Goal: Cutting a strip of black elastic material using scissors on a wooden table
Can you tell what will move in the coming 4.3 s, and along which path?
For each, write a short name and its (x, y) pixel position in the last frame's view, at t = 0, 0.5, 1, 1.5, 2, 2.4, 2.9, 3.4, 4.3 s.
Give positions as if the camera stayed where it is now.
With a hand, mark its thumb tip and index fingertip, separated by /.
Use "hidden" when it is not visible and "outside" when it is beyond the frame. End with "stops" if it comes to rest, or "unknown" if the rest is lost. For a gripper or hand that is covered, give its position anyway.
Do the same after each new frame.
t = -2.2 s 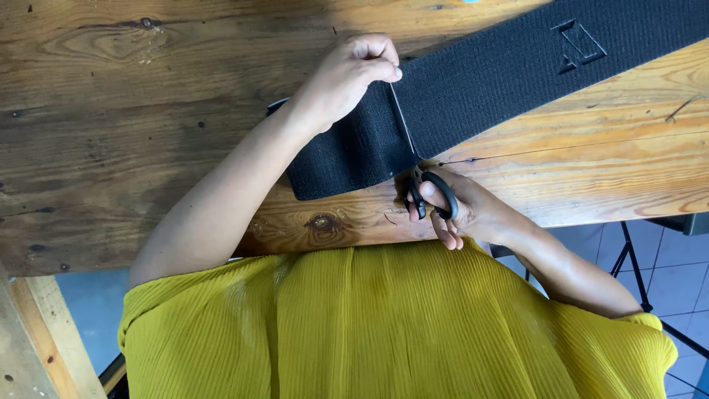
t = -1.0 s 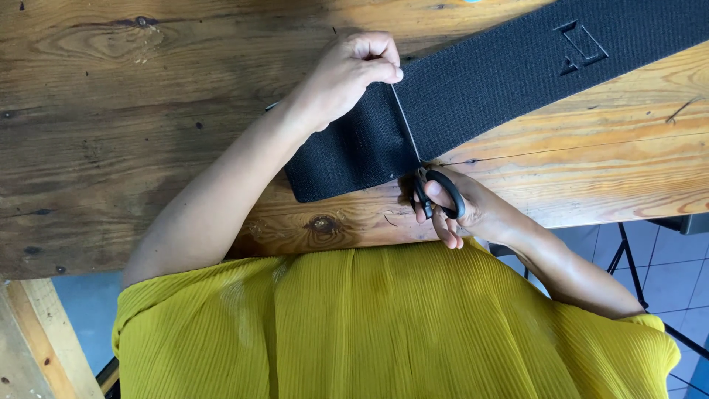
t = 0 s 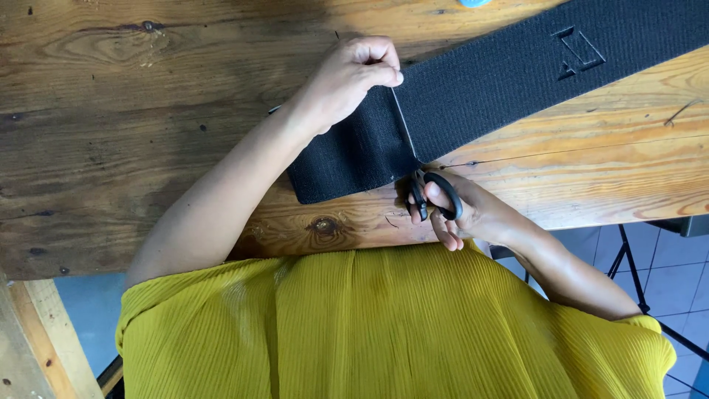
right hand: (429, 187)/(413, 207) (443, 187)/(415, 205) (443, 191)/(416, 204) (436, 192)/(416, 204) (440, 194)/(416, 208) (447, 193)/(421, 201) (443, 195)/(420, 202) (435, 198)/(420, 203) (428, 196)/(418, 205)

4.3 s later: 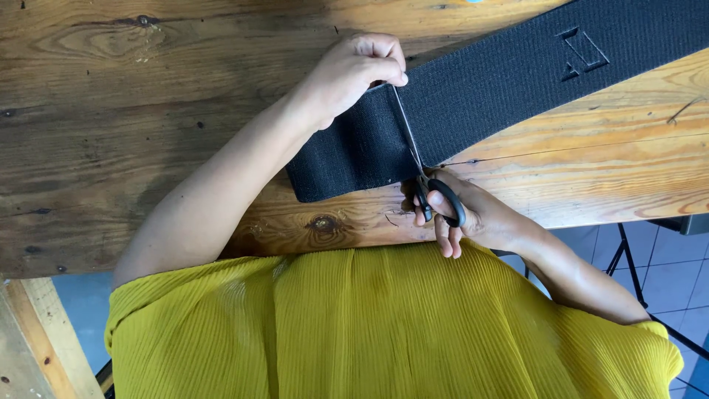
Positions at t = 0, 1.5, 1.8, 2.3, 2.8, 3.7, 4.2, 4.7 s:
black-handled scissors: (422, 175) (422, 177) (458, 195) (478, 186) (485, 191) stops
black elastic strip: (359, 150) (359, 149) (356, 149) (354, 149) (356, 145) (352, 157) (362, 167) (359, 166)
left hand: (405, 76)/(385, 85) (405, 77)/(385, 83) (407, 82)/(397, 90) (401, 78)/(395, 85) (402, 83)/(397, 85) (347, 142)/(352, 103) (380, 135)/(373, 81) (379, 139)/(382, 84)
right hand: (430, 195)/(419, 203) (435, 207)/(419, 212) (474, 228)/(482, 203) (507, 205)/(515, 181) (526, 139)/(514, 105) (421, 121)/(411, 67) (420, 127)/(409, 70) (418, 125)/(405, 74)

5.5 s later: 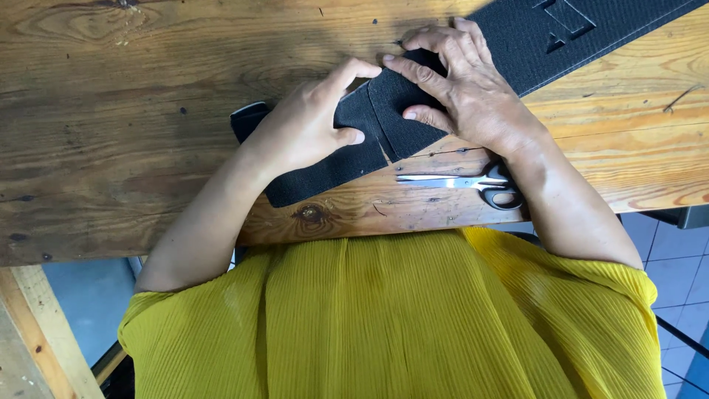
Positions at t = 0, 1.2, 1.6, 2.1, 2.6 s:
black elastic strip: (335, 158) (339, 152) (336, 149) (334, 143) (328, 142)
left hand: (361, 142)/(376, 77) (362, 103)/(366, 76) (368, 91)/(370, 78) (367, 91)/(366, 82) (360, 88)/(358, 78)

